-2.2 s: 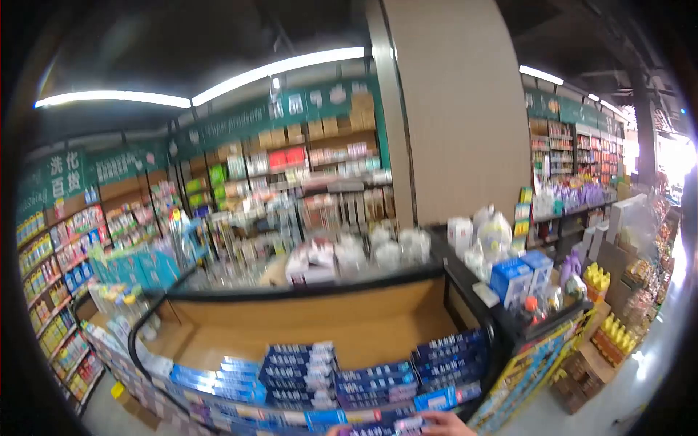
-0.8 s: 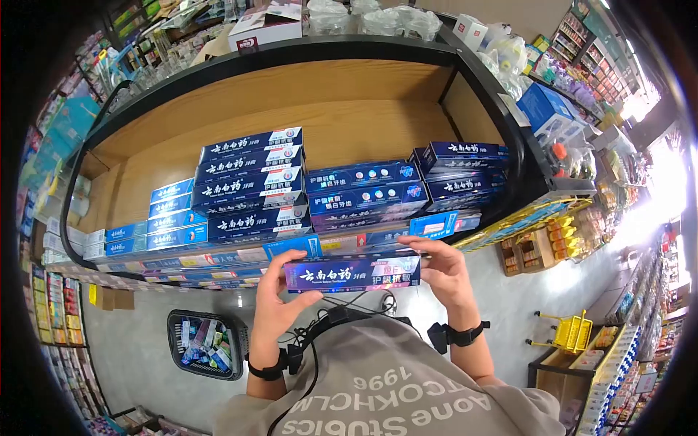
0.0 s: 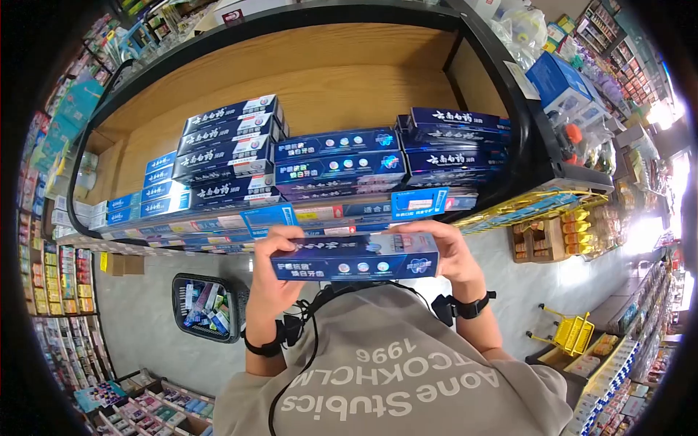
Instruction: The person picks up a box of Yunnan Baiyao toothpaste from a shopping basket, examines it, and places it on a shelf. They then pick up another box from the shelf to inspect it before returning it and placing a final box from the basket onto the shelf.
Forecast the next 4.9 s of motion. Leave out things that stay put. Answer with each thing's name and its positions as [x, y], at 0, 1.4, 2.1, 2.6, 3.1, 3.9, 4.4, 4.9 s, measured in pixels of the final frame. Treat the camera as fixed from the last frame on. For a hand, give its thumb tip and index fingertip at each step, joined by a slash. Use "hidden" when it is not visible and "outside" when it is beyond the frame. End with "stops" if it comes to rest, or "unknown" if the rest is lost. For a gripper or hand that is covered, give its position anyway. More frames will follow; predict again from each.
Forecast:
navy and purple toothpaste box: [354, 258] [364, 247] [364, 238] [355, 244] [353, 248] [377, 282] [373, 265] [370, 282]
left hand: [319, 270]/[287, 246] [330, 278]/[305, 235] [335, 272]/[314, 227] [316, 249]/[310, 245] [312, 251]/[305, 244] [389, 304]/[348, 282] [370, 292]/[341, 260] [356, 296]/[349, 265]
right hand: [433, 277]/[399, 225] [416, 264]/[412, 215] [397, 257]/[404, 212] [392, 248]/[389, 229] [389, 254]/[384, 231] [386, 289]/[370, 250] [400, 276]/[393, 238] [381, 313]/[380, 261]

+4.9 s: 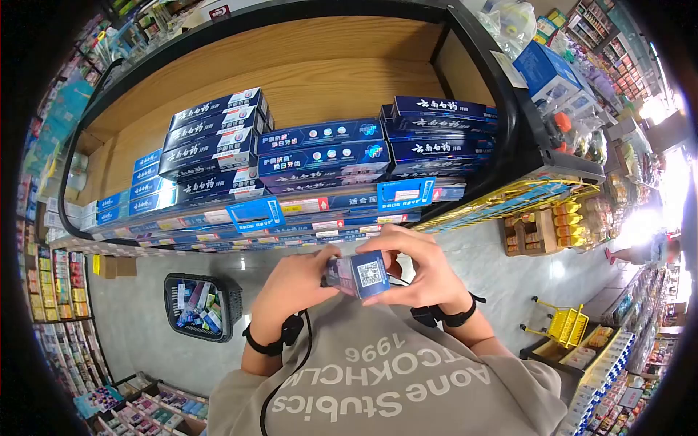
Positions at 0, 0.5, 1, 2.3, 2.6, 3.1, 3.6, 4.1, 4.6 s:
navy and purple toothpaste box: [356, 274] [359, 252] [343, 249] [340, 234] [345, 229] [313, 85] [317, 107] [322, 107] [323, 116]
left hand: [342, 289]/[335, 257] [323, 295]/[325, 250] [283, 226]/[304, 241] [294, 260]/[298, 226] [325, 262]/[337, 210] [289, 99]/[293, 62] [302, 116]/[308, 91] [309, 116]/[316, 90] [314, 134]/[319, 105]
right hand: [367, 304]/[363, 251] [387, 250]/[397, 219] [395, 220]/[406, 256] [394, 249]/[391, 213] [400, 243]/[400, 209] [410, 234]/[406, 211] [418, 227]/[414, 212] [401, 236]/[396, 222] [396, 234]/[389, 222]

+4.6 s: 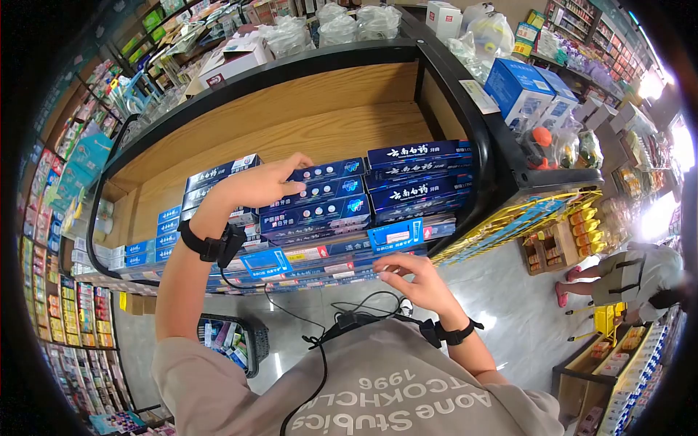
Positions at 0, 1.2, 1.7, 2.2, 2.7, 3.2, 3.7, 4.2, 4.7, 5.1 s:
bright blue toothpaste box: hidden hidden hidden hidden [236, 360] [236, 360] [236, 360] [236, 358] [181, 364] [180, 395]
left hand: [303, 193]/[307, 165] [329, 231]/[329, 165] [330, 237]/[331, 164] [270, 318]/[252, 267] [237, 397]/[223, 377] outside/[204, 434] [200, 428]/[202, 426] [189, 416]/[196, 417] [175, 403]/[177, 398] [171, 409]/[170, 401]
right hand: [384, 275]/[377, 265] [390, 185]/[376, 155] [399, 186]/[385, 157] [387, 206]/[384, 167] [236, 350]/[226, 342] [216, 358]/[216, 354] [226, 354]/[232, 348] [232, 355]/[232, 349] [178, 353]/[171, 347] [181, 392]/[172, 379]

